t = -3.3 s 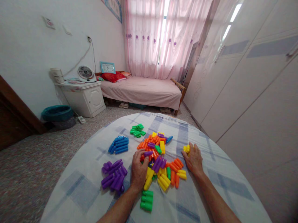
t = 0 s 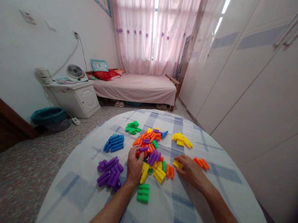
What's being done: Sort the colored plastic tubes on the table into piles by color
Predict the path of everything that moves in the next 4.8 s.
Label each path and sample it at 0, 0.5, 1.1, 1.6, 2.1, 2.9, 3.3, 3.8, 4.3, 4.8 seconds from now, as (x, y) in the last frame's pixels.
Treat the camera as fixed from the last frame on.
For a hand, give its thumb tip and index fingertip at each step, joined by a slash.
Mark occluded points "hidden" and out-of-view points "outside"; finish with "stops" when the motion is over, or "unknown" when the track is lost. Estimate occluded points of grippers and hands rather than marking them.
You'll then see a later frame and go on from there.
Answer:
yellow double tube piece: (177, 164) (181, 141) (181, 150) stops
orange double tube piece: (170, 172) (170, 172) (170, 168) (204, 154) (201, 158) stops
green double tube piece: (164, 167) (164, 167) (164, 167) (164, 167) (164, 167) (166, 159) (165, 158) (166, 157) (165, 160) (166, 161)
small purple tube piece: (144, 149) (143, 149) (143, 150) (144, 149) (143, 149) (144, 150) (145, 151) (149, 155) (101, 163) (102, 167)
left hand: (142, 151)/(144, 148) (142, 151)/(143, 148) (142, 152)/(143, 148) (142, 151)/(144, 148) (142, 152)/(144, 148) (142, 153)/(144, 148) (142, 154)/(144, 150) (147, 158)/(149, 153) (98, 167)/(100, 160) (104, 168)/(105, 158)
right hand: (178, 168)/(173, 163) (180, 142)/(181, 137) (171, 174)/(168, 168) (202, 156)/(202, 148) (197, 152)/(197, 148) (166, 162)/(164, 155) stops

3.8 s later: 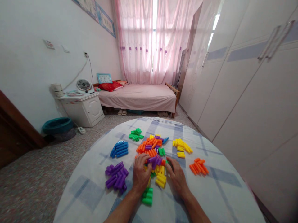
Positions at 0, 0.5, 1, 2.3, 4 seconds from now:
small purple tube piece: (151, 160) (109, 168) (111, 171) hidden hidden
purple triple tube piece: (157, 162) (157, 162) (157, 162) (108, 167) (108, 169)
left hand: (150, 163)/(152, 159) (107, 171)/(109, 165) (113, 172)/(112, 163) (106, 167)/(107, 162) unknown

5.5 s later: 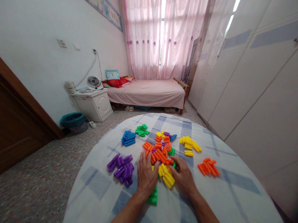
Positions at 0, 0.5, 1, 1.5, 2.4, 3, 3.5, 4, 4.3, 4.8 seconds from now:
green double tube piece: (175, 165) (178, 167) stops
green triple tube piece: (153, 196) (153, 196) (153, 196) (153, 190) (144, 126) (145, 125) stops
left hand: (156, 162)/(152, 152) (154, 156)/(154, 150) (163, 170)/(164, 166) (156, 201)/(157, 191) (146, 133)/(145, 123) (146, 135)/(146, 126) (162, 129)/(163, 126) (171, 144)/(172, 143) (175, 145)/(175, 142) (179, 174)/(181, 166)
right hand: (171, 166)/(170, 158) (174, 162)/(172, 158) (186, 158)/(182, 155) (184, 158)/(181, 155) (181, 160)/(178, 157) (179, 161)/(178, 158) (179, 161)/(177, 158) (180, 161)/(178, 158) (184, 159)/(181, 156) (192, 158)/(190, 155)

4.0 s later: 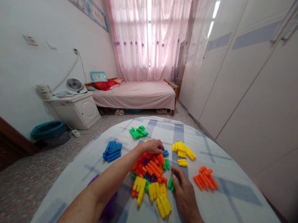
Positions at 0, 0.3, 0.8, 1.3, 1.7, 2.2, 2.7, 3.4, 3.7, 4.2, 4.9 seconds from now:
green double tube piece: (171, 184) (171, 184) (174, 185) (137, 136) (138, 139) hidden hidden hidden hidden hidden hidden
short green tube piece: (166, 165) (166, 165) (166, 165) (166, 165) (166, 165) (168, 165) (155, 147) (142, 128) (140, 130) stops
long orange tube piece: hidden hidden hidden hidden hidden hidden hidden (160, 169) (160, 169) (160, 169) (166, 172)
left hand: (162, 153)/(164, 151) (166, 155)/(167, 150) (173, 192)/(175, 181) (139, 139)/(140, 135) (168, 168)/(167, 159) (171, 171)/(166, 162) (170, 171)/(169, 166) (142, 129)/(142, 130) (149, 145)/(149, 140) (140, 173)/(140, 163) (137, 168)/(140, 162)
right hand: (173, 175)/(170, 170) (177, 172)/(174, 167) (187, 171)/(184, 165) (185, 170)/(183, 165) (184, 170)/(182, 165) (183, 170)/(182, 165) (183, 171)/(181, 165) (181, 172)/(180, 166) (178, 172)/(176, 167) (168, 182)/(165, 170) (173, 178)/(169, 170)

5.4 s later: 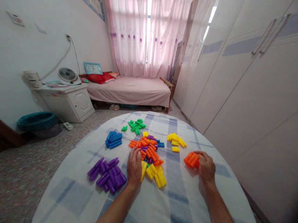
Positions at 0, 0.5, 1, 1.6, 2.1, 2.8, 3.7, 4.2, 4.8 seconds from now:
wide yellow tube piece: (160, 180) (160, 180) (160, 180) (161, 178) (174, 142) (170, 136) stops
short yellow tube piece: (145, 134) (145, 134) (145, 134) (145, 134) (145, 134) (145, 134) (158, 129) stops
right hand: (201, 156)/(194, 153) (182, 149)/(186, 140) (171, 142)/(174, 136) (161, 182)/(163, 169) (173, 145)/(173, 139) (147, 133)/(149, 130) (159, 130)/(158, 127) (163, 150)/(161, 144) (161, 153)/(163, 143)

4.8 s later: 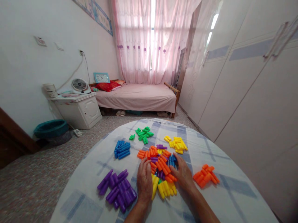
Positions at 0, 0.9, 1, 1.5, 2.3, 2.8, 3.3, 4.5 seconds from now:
blue tube piece: (172, 162) (173, 161) (167, 158) (143, 145) (122, 143) stops
purple double tube piece: (162, 147) (162, 147) (162, 147) (162, 147) (162, 147) (164, 147) (119, 155) (113, 170)
left hand: (148, 165)/(151, 161) (174, 164)/(171, 160) (174, 163)/(171, 159) (140, 146)/(141, 146) (140, 140)/(141, 136) (163, 148)/(163, 148) (118, 158)/(121, 152) (158, 154)/(160, 153)
right hand: (172, 165)/(173, 154) (180, 161)/(175, 156) (181, 161)/(176, 156) (178, 161)/(176, 157) stops

